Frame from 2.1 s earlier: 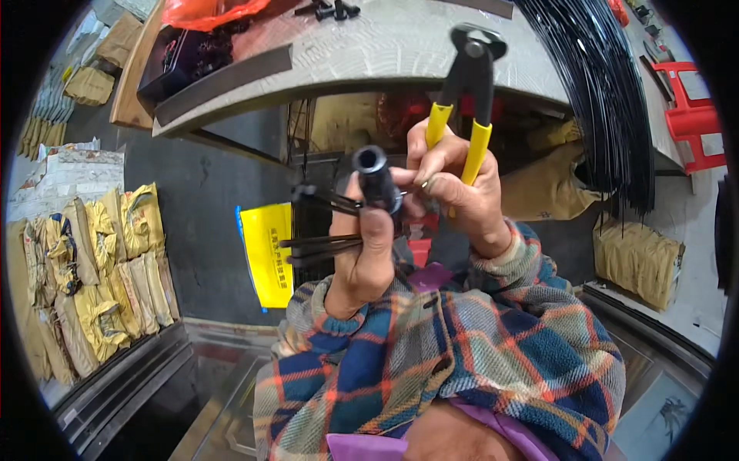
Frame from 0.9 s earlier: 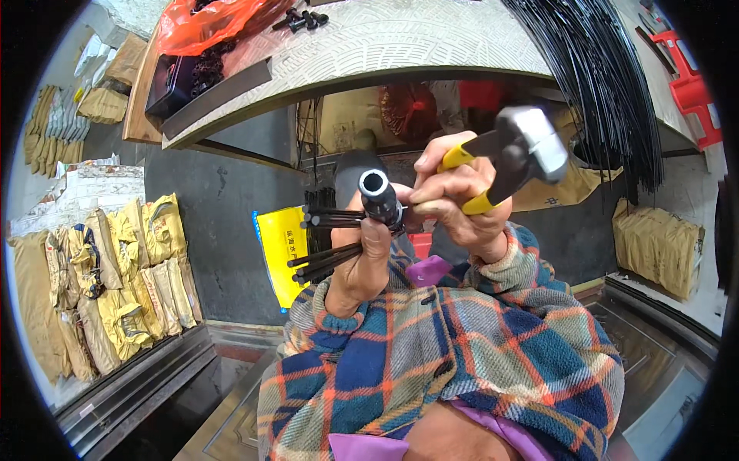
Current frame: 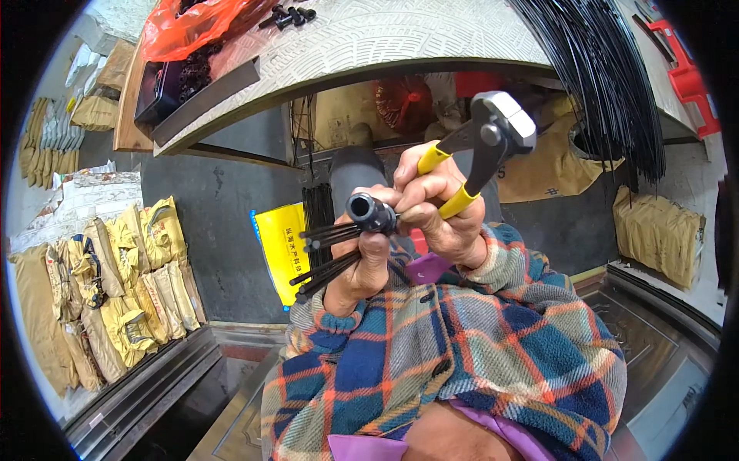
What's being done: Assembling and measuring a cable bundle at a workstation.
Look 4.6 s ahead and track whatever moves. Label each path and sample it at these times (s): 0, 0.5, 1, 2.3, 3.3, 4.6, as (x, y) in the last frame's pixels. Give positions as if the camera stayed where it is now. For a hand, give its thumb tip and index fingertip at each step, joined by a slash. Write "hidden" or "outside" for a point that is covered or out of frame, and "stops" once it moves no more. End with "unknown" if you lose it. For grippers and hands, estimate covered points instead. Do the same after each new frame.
yellow-handled end-cutting pliers: (479, 144) (393, 179) (417, 191) (415, 213) (433, 14) (433, 14)
wired black rib bundle with tubular runner: (349, 239) (307, 224) (313, 229) (310, 241) (457, 157) (353, 225)
left hand: (380, 245)/(403, 195) (301, 226)/(357, 183) (323, 231)/(373, 191) (322, 250)/(359, 194) (381, 195)/(377, 165) (363, 244)/(361, 193)
right hand: (406, 220)/(400, 210) (408, 195)/(399, 179) (466, 176)/(444, 145) (459, 240)/(441, 220) (398, 155)/(398, 163) (387, 221)/(377, 205)

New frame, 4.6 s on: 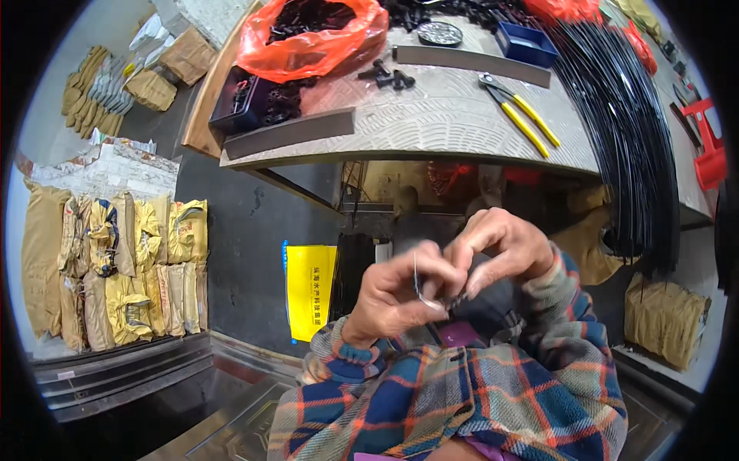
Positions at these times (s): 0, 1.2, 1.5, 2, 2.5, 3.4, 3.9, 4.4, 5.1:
wired black rib bundle with tubular runner: (445, 302) (488, 238) (521, 241) (548, 234) (534, 222) (514, 250) (491, 283) (468, 315) (451, 292)
black plastic notched cap: hidden (493, 210) (529, 217) (554, 214) (537, 211) (512, 212) (486, 253) (459, 305) (443, 277)
left hand: (449, 318)/(458, 278) (501, 251)/(492, 226) (530, 253)/(524, 232) (553, 246)/(548, 228) (536, 239)/(531, 210) (505, 225)/(498, 196) (480, 275)/(480, 242) (461, 313)/(464, 283) (435, 294)/(432, 260)
right hand: (473, 304)/(464, 289) (503, 200)/(489, 200) (540, 211)/(524, 208) (565, 216)/(561, 210) (534, 237)/(552, 208) (535, 230)/(531, 203) (482, 283)/(496, 267) (469, 324)/(478, 288) (451, 288)/(472, 266)

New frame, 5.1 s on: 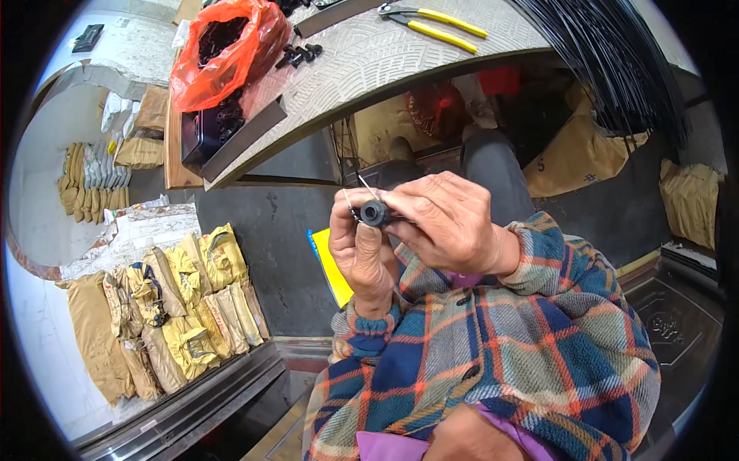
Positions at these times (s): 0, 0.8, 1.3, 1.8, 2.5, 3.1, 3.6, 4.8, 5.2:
yellow-handled end-cutting pliers: (430, 24) (430, 24) (430, 24) (436, 10) (430, 182) (474, 240) (481, 218) (456, 208) (422, 36)
wired black rib bundle with tubular runner: (387, 225) (380, 244) (395, 248) (381, 242) (381, 227) (425, 254) (431, 249) (401, 234) (389, 218)
black plastic notched cap: (372, 212) (352, 249) (362, 234) (360, 217) (366, 213) (412, 247) (420, 243) (391, 227) (381, 209)
left hand: (366, 232)/(359, 199) (381, 251)/(360, 221) (386, 251)/(388, 221) (351, 239)/(393, 216) (352, 233)/(395, 206) (444, 286)/(439, 222) (463, 278)/(451, 208) (390, 243)/(411, 192) (371, 220)/(404, 184)
right hand: (392, 221)/(390, 191) (403, 235)/(387, 224) (436, 146)/(422, 131) (463, 33)/(463, 33) (459, 142)/(419, 130) (544, 276)/(499, 221) (528, 211)/(515, 192) (488, 213)/(478, 195) (414, 75)/(415, 81)

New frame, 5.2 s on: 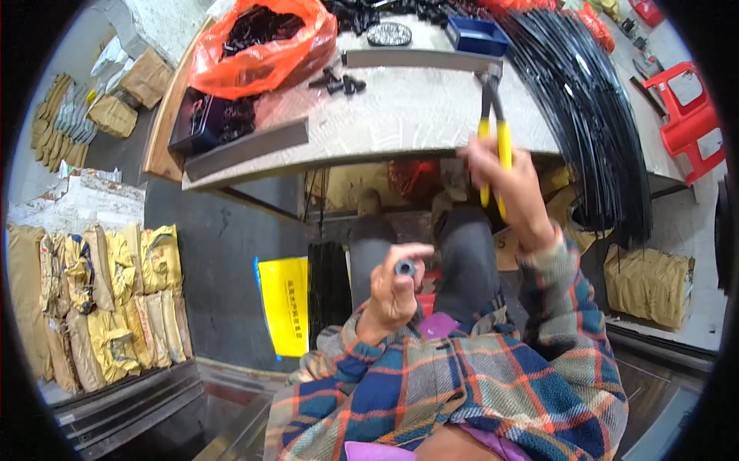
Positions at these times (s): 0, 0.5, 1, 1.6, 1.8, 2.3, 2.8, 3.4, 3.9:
yellow-handled end-cutting pliers: (493, 124) (390, 17) (387, 10) (419, 168) (458, 197) (497, 239) (459, 269) (462, 266) (452, 270)
wired black rib bundle with tubular runner: (410, 279) (405, 283) (399, 282) (401, 259) (414, 272) (420, 290) (396, 292) (412, 290) (412, 291)
black plastic notched cap: (404, 269) (380, 256) (369, 255) (374, 244) (398, 268) (425, 291) (377, 286) (401, 281) (403, 278)
left hand: (403, 280)/(423, 248) (378, 265)/(406, 243) (365, 262)/(394, 241) (356, 252)/(399, 234) (384, 280)/(414, 252) (420, 309)/(438, 271) (358, 301)/(406, 270) (393, 296)/(417, 263) (398, 294)/(421, 252)
right hand: (468, 153)/(459, 156) (404, 36)/(409, 29) (397, 29)/(404, 23) (399, 230)/(398, 230) (416, 259)/(418, 247) (440, 289)/(449, 279) (483, 269)/(482, 259) (501, 253)/(481, 223) (498, 274)/(484, 264)

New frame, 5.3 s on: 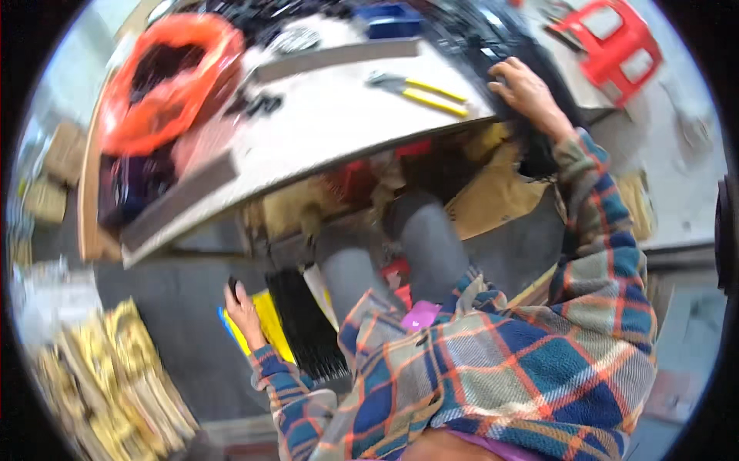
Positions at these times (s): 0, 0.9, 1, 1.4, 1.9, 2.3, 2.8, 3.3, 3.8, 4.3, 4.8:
wired black rib bundle with tubular runner: (234, 290) (280, 327) (280, 327) (280, 327) (280, 327) hidden hidden hidden hidden hidden hidden
bunch of loose black ribs: hidden (491, 62) (489, 54) outside outside outside (438, 69) (438, 80) (410, 158) (414, 78) (340, 139)
left hand: (240, 287)/(227, 277) (371, 280)/(359, 264) (371, 281)/(358, 265) (370, 283)/(361, 270) (379, 279)/(374, 266) (519, 115)/(497, 81) (448, 30)/(451, 14) (449, 31)/(446, 13) (412, 104)/(386, 52) (370, 96)/(382, 83) (341, 186)/(341, 99)
right hand: (496, 85)/(498, 74) (475, 62)/(478, 71) (477, 52)/(478, 65) outside outside outside (455, 98)/(425, 90) (455, 98)/(430, 84) (482, 235)/(446, 255) (469, 202)/(449, 209) (366, 203)/(354, 206)

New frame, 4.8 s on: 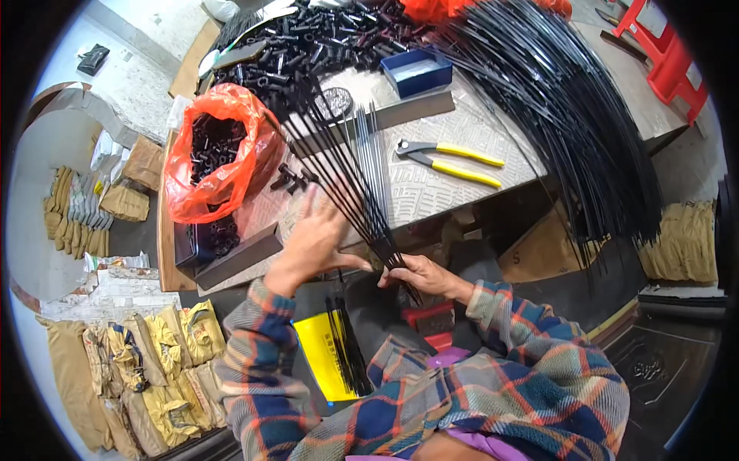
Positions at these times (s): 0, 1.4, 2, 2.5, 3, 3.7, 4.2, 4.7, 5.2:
bunch of loose black ribs: (367, 213) (372, 213) (366, 215) (364, 217) (365, 213) (372, 218) (373, 218) (370, 219) (374, 230)
short thin metal wire: hidden (384, 48) (355, 113) (345, 114) (341, 112) (360, 108) (356, 103) (349, 114) hidden
left hand: (362, 264)/(354, 187) (363, 221)/(375, 184) (355, 223)/(371, 187) (352, 222)/(369, 187) (353, 222)/(372, 186) (376, 231)/(378, 183) (368, 223)/(375, 181) (375, 234)/(375, 181) (398, 256)/(375, 193)
right hand: (391, 273)/(382, 275) (395, 49)/(395, 45) (368, 109)/(361, 108) (366, 105)/(353, 107) (361, 105)/(347, 105) (378, 104)/(367, 101) (374, 101)/(365, 98) (370, 103)/(359, 105) (405, 70)/(402, 69)

